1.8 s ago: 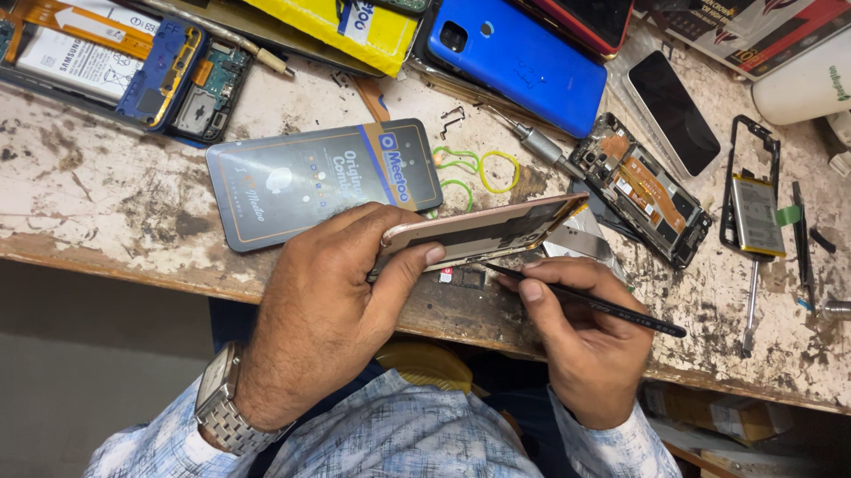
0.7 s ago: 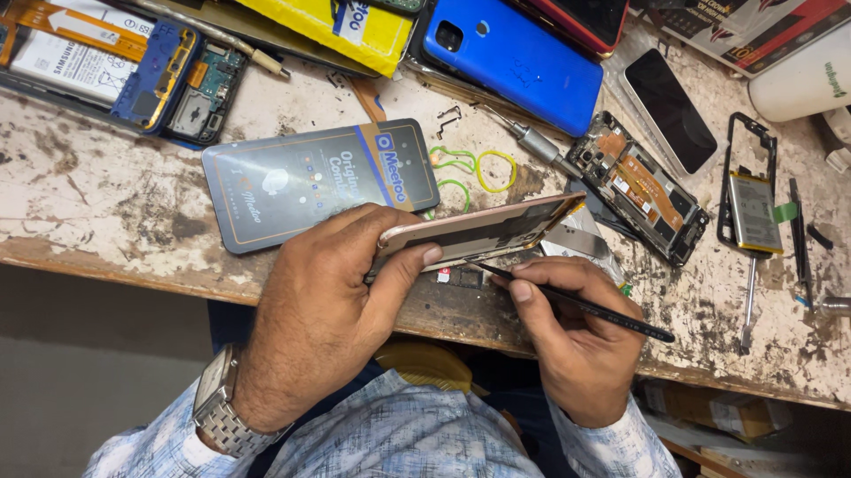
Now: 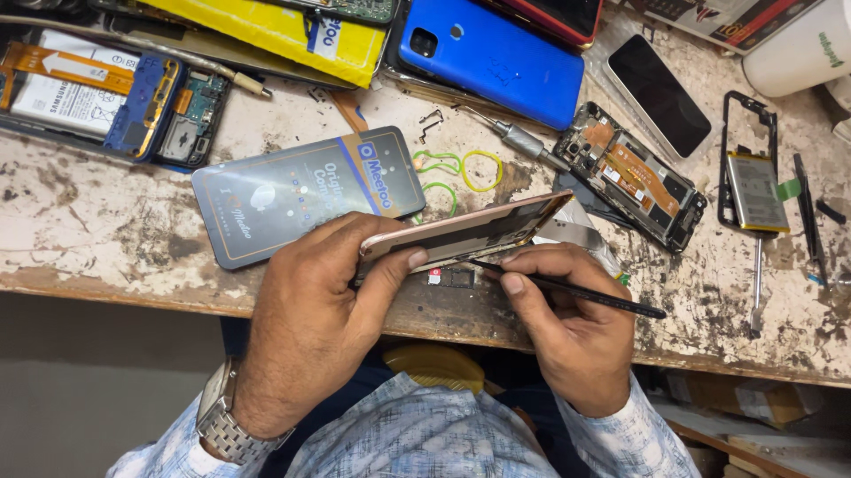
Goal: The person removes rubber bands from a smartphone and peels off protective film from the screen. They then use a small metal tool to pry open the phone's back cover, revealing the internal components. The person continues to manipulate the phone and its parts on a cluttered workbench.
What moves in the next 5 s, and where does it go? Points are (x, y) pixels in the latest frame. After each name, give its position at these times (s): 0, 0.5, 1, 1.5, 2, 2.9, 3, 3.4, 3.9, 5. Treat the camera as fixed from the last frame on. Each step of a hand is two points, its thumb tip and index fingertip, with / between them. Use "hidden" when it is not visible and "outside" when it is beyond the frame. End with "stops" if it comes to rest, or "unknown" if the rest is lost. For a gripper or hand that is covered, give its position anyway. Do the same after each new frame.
rose-gold phone back cover: (465, 234) (467, 234) (467, 235) (470, 232) (452, 194) (609, 215) (621, 204) (723, 230) (769, 240) (514, 175)
smartphone with Meetoo screen film: (308, 194) (308, 194) (308, 194) (308, 194) (308, 194) (308, 194) (308, 194) (340, 151) (327, 156) (492, 182)
thin black handled tool: (566, 288) (566, 292) (565, 310) (590, 319) (674, 238) outside stops
left hand: (416, 253)/(410, 233) (418, 258)/(412, 234) (417, 258)/(411, 237) (419, 256)/(413, 235) (404, 228)/(400, 208) (499, 277)/(519, 263) (471, 282)/(499, 276) (343, 183)/(320, 96) (346, 209)/(336, 76) (500, 249)/(504, 90)
right hand: (513, 282)/(513, 268) (510, 283)/(512, 272) (508, 288)/(515, 280) (523, 287)/(531, 280) (640, 263)/(686, 216) (582, 328)/(567, 169) (599, 299)/(587, 162) (740, 337)/(678, 167) (835, 382)/(695, 184) (483, 305)/(545, 173)

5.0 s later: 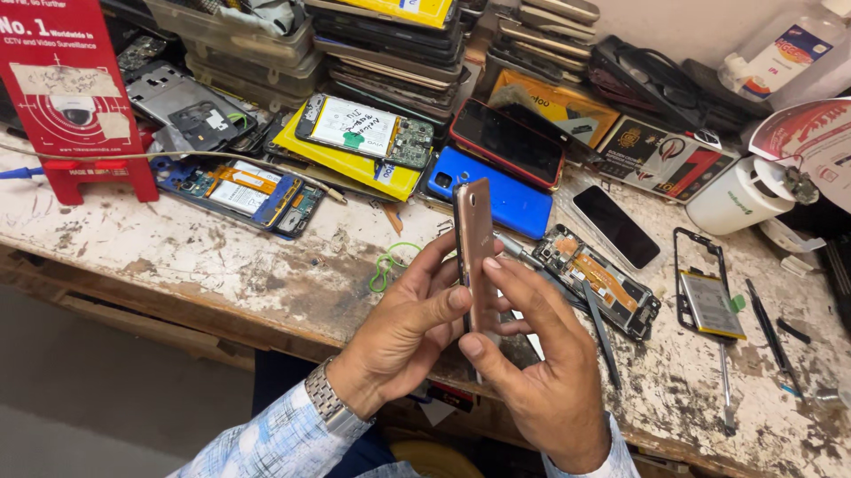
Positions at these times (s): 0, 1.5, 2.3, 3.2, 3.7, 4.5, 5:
rose-gold phone back cover: (477, 266) (491, 250) (494, 264) (497, 272) (560, 241) (532, 292) (512, 285)
smartphone with Meetoo screen film: (464, 266) (472, 260) (480, 282) (507, 296) (534, 292) (530, 298) (509, 298)
left hand: (466, 296)/(478, 231) (425, 238)/(426, 208) (402, 253)/(400, 230) (483, 292)/(478, 266) (511, 277)/(523, 241) (496, 306)/(509, 283) (472, 288)/(476, 268)
right hand: (463, 343)/(490, 262) (539, 336)/(532, 301) (540, 335)/(575, 288) (542, 290)/(561, 269) (594, 265)/(605, 243) (551, 302)/(562, 288) (568, 299)/(576, 287)

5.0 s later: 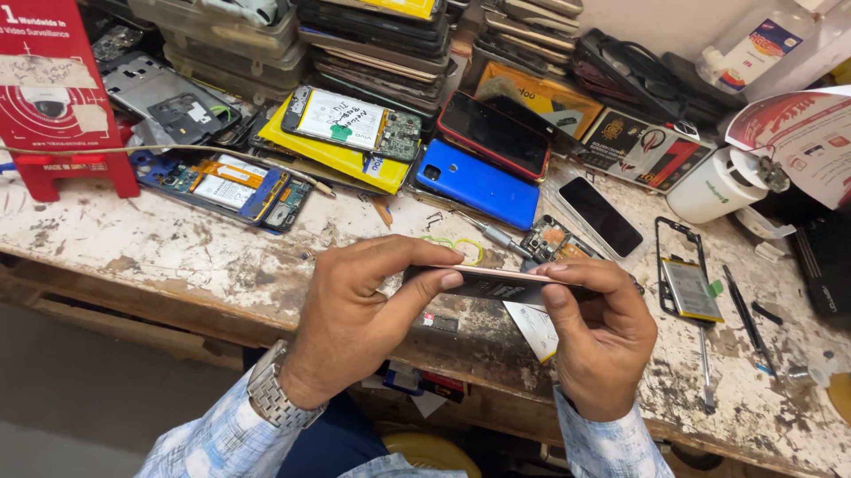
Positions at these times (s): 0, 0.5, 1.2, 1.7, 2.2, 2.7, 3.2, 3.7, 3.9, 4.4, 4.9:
rose-gold phone back cover: (495, 272) (499, 266) (487, 271) (442, 271) (404, 271) (373, 272) hidden hidden hidden hidden hidden
smartphone with Meetoo screen film: (492, 285) (493, 284) (487, 276) (452, 268) (335, 252) (355, 273) (372, 261) (408, 270) (409, 269) (395, 253) (399, 255)
SIM tray with red card: (440, 323) (440, 323) (440, 323) (440, 323) (438, 328) (441, 322) (445, 315) (452, 337) (460, 326) (482, 298) hidden
left hand: (454, 277)/(457, 257) (431, 266)/(438, 238) (468, 280)/(477, 250) (444, 269)/(449, 249) (303, 231)/(315, 210) (318, 229)/(346, 207) (348, 230)/(361, 215) (392, 238)/(401, 225) (392, 237)/(399, 223) (359, 229)/(372, 217) (368, 237)/(377, 221)
right hand: (550, 285)/(558, 273) (558, 290)/(570, 277) (516, 295)/(525, 254) (514, 264)/(518, 238) (431, 337)/(439, 320) (427, 327)/(438, 316) (457, 320)/(456, 309) (457, 341)/(473, 326) (453, 338)/(469, 323) (482, 318)/(509, 305) (451, 343)/(474, 318)

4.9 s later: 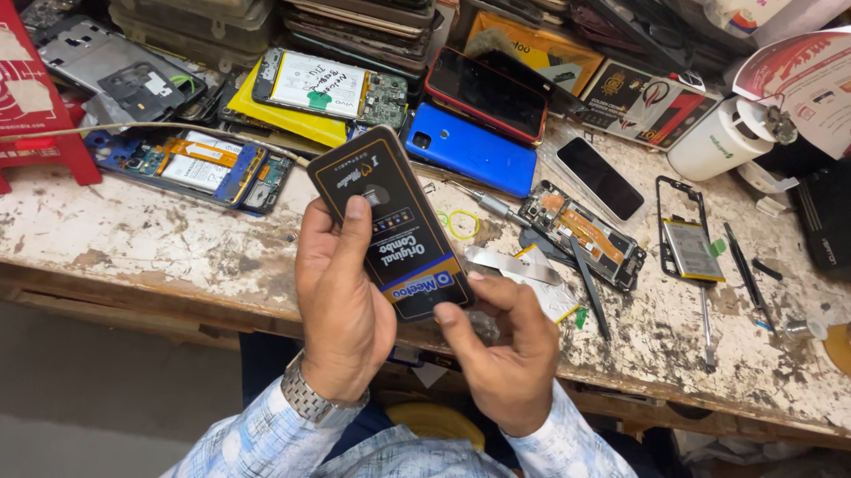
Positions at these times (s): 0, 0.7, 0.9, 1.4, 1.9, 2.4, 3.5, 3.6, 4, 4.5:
smartphone with Meetoo screen film: (390, 223) (402, 237) (437, 254) (440, 257) (443, 254) (448, 260) stops
left hand: (354, 204)/(363, 187) (363, 222)/(359, 191) (397, 251)/(393, 220) (429, 250)/(443, 234) (432, 252)/(441, 238) (433, 262)/(448, 238) stops
right hand: (448, 313)/(472, 286) (485, 284)/(491, 259) (529, 247)/(542, 219) (484, 287)/(506, 239) (475, 285)/(489, 256) stops

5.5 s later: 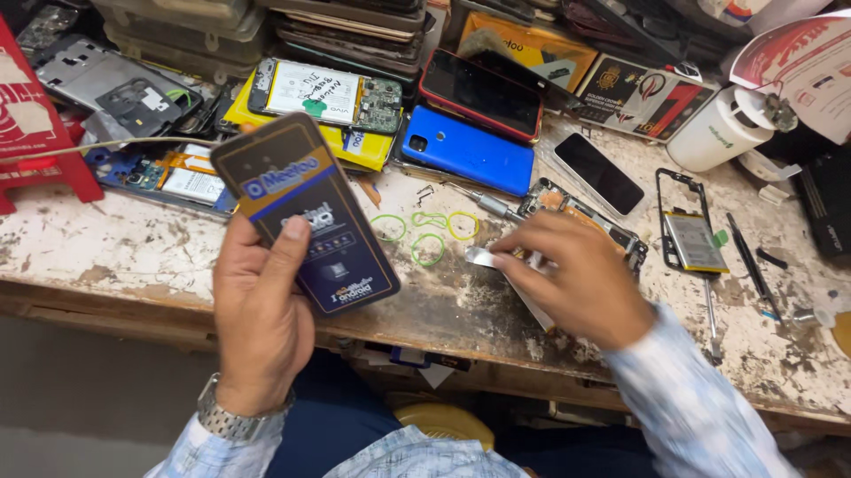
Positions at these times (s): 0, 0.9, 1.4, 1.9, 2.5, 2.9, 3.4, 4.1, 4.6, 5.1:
rose-gold phone back cover: hidden hidden (451, 281) (453, 282) hidden hidden hidden (431, 273) hidden hidden
smartphone with Meetoo screen film: (306, 215) (391, 230) (449, 294) (432, 286) (439, 266) (433, 298) (408, 241) (414, 326) (329, 277) (358, 320)
yellow rubber band: (461, 224) hidden hidden (559, 276) (445, 265) (446, 287) (549, 269) (444, 315) (332, 249) (362, 310)
green rubber band: (427, 250) (427, 250) (427, 250) (427, 250) (427, 250) (427, 250) (427, 250) (427, 250) (427, 250) (479, 284)
left hand: (295, 220)/(296, 189) (364, 223)/(361, 185) (382, 299)/(382, 280) (421, 300)/(437, 270) (444, 262)/(436, 223) (440, 344)/(472, 328) (413, 273)/(452, 236) (430, 358)/(461, 323) (339, 293)/(347, 241) (364, 303)/(385, 281)
right hand: (500, 262)/(502, 257) (518, 268)/(521, 236) (517, 308)/(515, 287) (553, 307)/(575, 253) (486, 300)/(480, 273) (486, 300)/(477, 285) (827, 371)/(760, 385) (460, 369)/(472, 334) (454, 275)/(451, 260) (512, 279)/(523, 258)

